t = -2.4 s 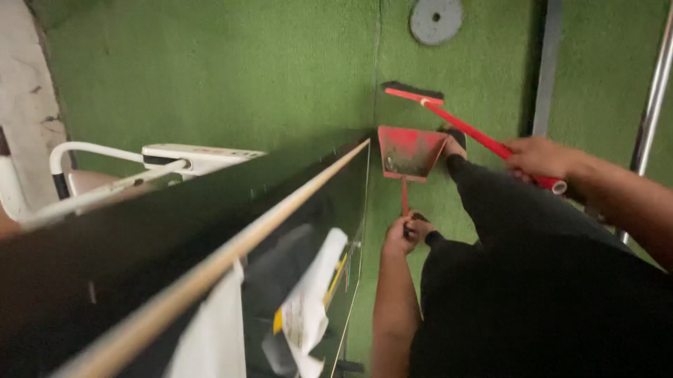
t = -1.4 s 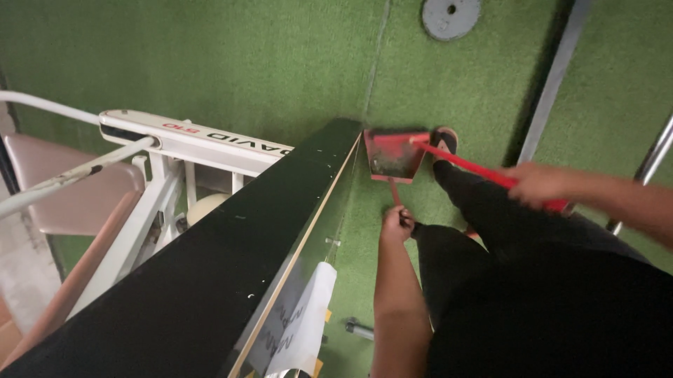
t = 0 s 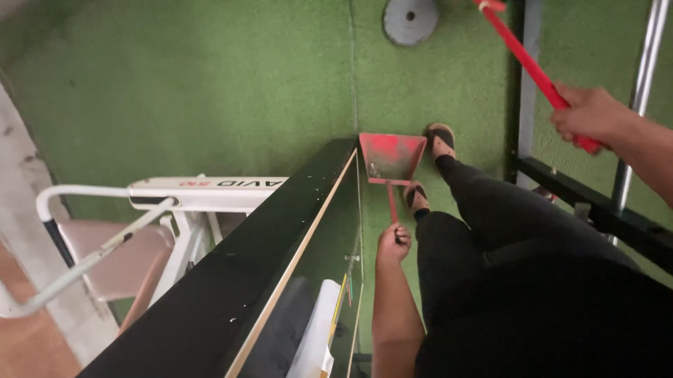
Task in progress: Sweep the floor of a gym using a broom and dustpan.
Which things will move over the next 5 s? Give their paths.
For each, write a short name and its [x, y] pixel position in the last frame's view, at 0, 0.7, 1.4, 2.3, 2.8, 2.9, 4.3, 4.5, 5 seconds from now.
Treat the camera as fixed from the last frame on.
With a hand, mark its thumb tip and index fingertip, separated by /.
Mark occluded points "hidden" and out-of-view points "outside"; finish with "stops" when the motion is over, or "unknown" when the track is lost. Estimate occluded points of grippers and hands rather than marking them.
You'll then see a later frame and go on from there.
red broom: [531, 66] [504, 127] [511, 202] [503, 242] [451, 259] [453, 257] outside outside outside
red long-handled dustpan: [391, 159] [410, 156] [411, 165] [412, 167] [411, 171] [406, 175] outside outside outside
left hand: [399, 220]/[397, 227] [392, 212]/[389, 217] [391, 218]/[387, 222] [394, 211]/[392, 214] [383, 218]/[381, 219] [384, 218]/[380, 220] [285, 68]/[282, 72] [254, 27]/[256, 24] outside
right hand: [556, 124]/[564, 92] [504, 179]/[508, 166] [516, 266]/[523, 236] [489, 292]/[499, 271] [474, 324]/[476, 284] [478, 328]/[478, 281] outside outside outside

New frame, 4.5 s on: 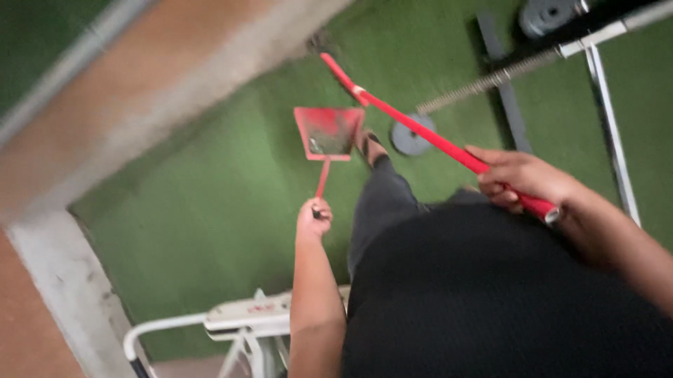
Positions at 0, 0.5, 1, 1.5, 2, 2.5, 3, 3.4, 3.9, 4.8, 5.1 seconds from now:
red broom: [431, 138] [440, 65] outside [428, 18] outside [380, 36] [405, 27] [371, 63] [379, 88] [379, 114] [384, 108]
red long-handled dustpan: [328, 133] [322, 88] [328, 66] [334, 49] [333, 52] [332, 49] [326, 53] [326, 53] [330, 63] [348, 74] [350, 71]
left hand: [320, 199]/[321, 196] [295, 144]/[291, 148] [297, 106]/[295, 108] [312, 87]/[311, 89] [310, 92]/[309, 94] [315, 90]/[315, 93] [312, 90]/[312, 92] [309, 90]/[308, 94] [296, 100]/[294, 102] [319, 101]/[318, 102] [319, 101]/[316, 102]
right hand: [481, 177]/[465, 146] [458, 106]/[452, 100] outside [416, 73]/[425, 72] [449, 27]/[446, 27] [384, 72]/[389, 63] [415, 62]/[421, 52] [358, 107]/[364, 107] [367, 137]/[384, 114] [358, 145]/[380, 131] [351, 136]/[376, 128]

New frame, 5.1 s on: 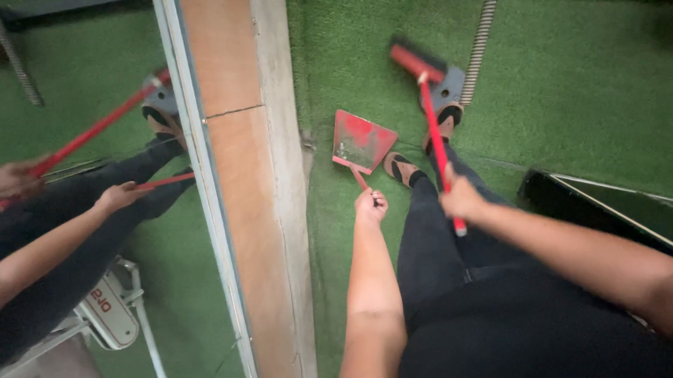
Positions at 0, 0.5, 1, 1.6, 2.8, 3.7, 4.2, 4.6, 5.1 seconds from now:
red broom: [436, 142] [434, 220] [450, 175] [411, 259] [404, 318] [391, 359] [405, 271] [377, 281] [480, 225]
red long-handled dustpan: [362, 142] [364, 150] [382, 188] [355, 275] [444, 348] [479, 345] [503, 286] [497, 239] [490, 229]
left hand: [372, 187]/[372, 191] [371, 199]/[371, 201] [414, 224]/[418, 235] [410, 282]/[420, 292] [479, 331]/[467, 338] [538, 321]/[549, 324] [576, 254]/[587, 255] [557, 204]/[568, 206] [510, 212]/[513, 213]
right hand: [447, 195]/[452, 160] [505, 253]/[475, 215] [562, 175]/[509, 153] [493, 210]/[440, 221] [416, 276]/[397, 289] [397, 341]/[371, 336] [402, 252]/[397, 246] [384, 266]/[373, 271] [502, 201]/[470, 207]

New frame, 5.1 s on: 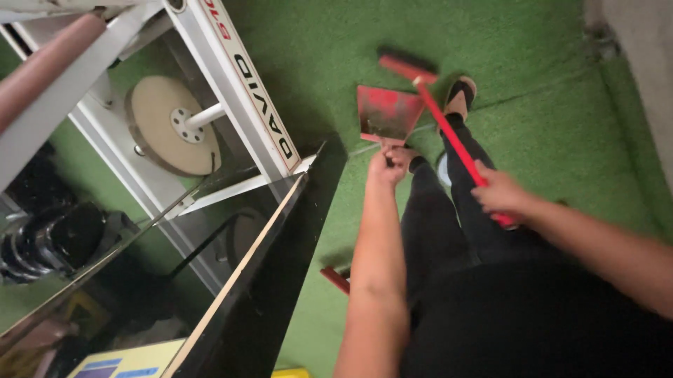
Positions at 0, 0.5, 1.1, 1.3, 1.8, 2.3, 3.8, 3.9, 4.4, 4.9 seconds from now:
red broom: [454, 142] [536, 75] [477, 160] [521, 138] [629, 98] [658, 91] [647, 69] [645, 58] [602, 1] [601, 45]
red long-handled dustpan: [388, 113] [397, 109] [403, 111] [410, 95] [470, 25] outside outside outside stops
left hand: [389, 142]/[391, 145] [386, 142]/[389, 132] [392, 137]/[387, 137] [391, 144]/[388, 149] [422, 103]/[418, 108] [470, 75]/[464, 77] outside outside outside outside
right hand: [479, 188]/[481, 154] [533, 99]/[546, 66] [510, 208]/[503, 175] [537, 197]/[540, 164] [616, 163]/[636, 131] [643, 156]/[662, 131] [616, 114]/[611, 114] [612, 84]/[604, 82] [551, 50]/[574, 43] [549, 73]/[555, 77]

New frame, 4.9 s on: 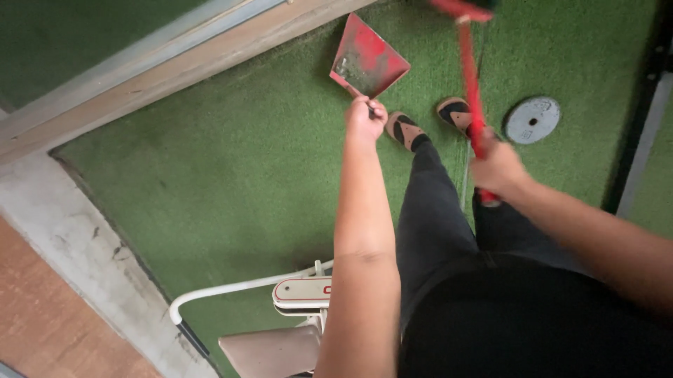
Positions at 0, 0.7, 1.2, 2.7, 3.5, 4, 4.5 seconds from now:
red broom: [473, 100] [478, 103] [477, 117] [533, 208] [523, 266] [406, 218] [410, 137]
red long-handled dustpan: [367, 59] [369, 60] [367, 60] [373, 138] [329, 181] [268, 151] [253, 123]
left hand: [368, 96]/[367, 98] [371, 100]/[368, 101] [367, 100]/[366, 103] [365, 199]/[366, 209] [316, 241]/[317, 252] [254, 208]/[251, 220] [241, 162]/[236, 171]
right hand: [477, 161]/[483, 142] [486, 171]/[492, 148] [496, 187]/[499, 151] [583, 232]/[587, 241] [581, 293]/[597, 308] [439, 253]/[438, 258] [403, 173]/[399, 172]

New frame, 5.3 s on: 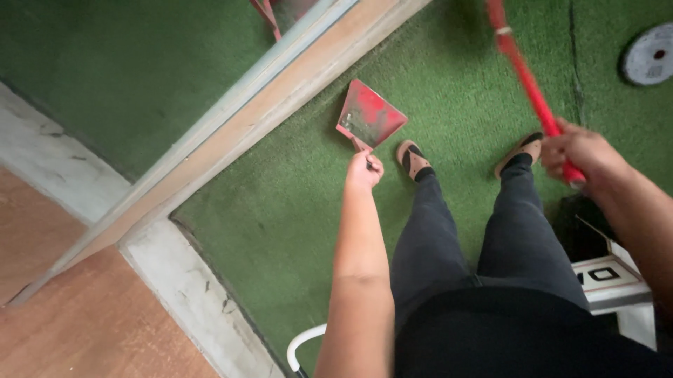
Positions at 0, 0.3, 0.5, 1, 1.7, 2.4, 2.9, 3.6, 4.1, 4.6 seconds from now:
red broom: [533, 94] [467, 143] [433, 189] [471, 212] [450, 263] [408, 216] [334, 180] [337, 192] [305, 250] [329, 201]
red long-handled dustpan: [368, 116] [371, 115] [369, 114] [367, 131] [353, 195] [279, 204] [258, 182] [260, 184] stops
left hand: [369, 148]/[367, 152] [370, 148]/[369, 152] [371, 149]/[369, 153] [355, 183]/[353, 192] [336, 243]/[333, 252] [272, 246]/[269, 256] [257, 214]/[252, 221] stops
right hand: [545, 152]/[544, 124] [472, 204]/[473, 180] [455, 235]/[456, 201] [497, 267]/[500, 229] [471, 320]/[481, 287] [437, 260]/[435, 248] [348, 222]/[351, 212] [335, 237]/[341, 223] [325, 298]/[324, 270] [336, 243]/[349, 235]

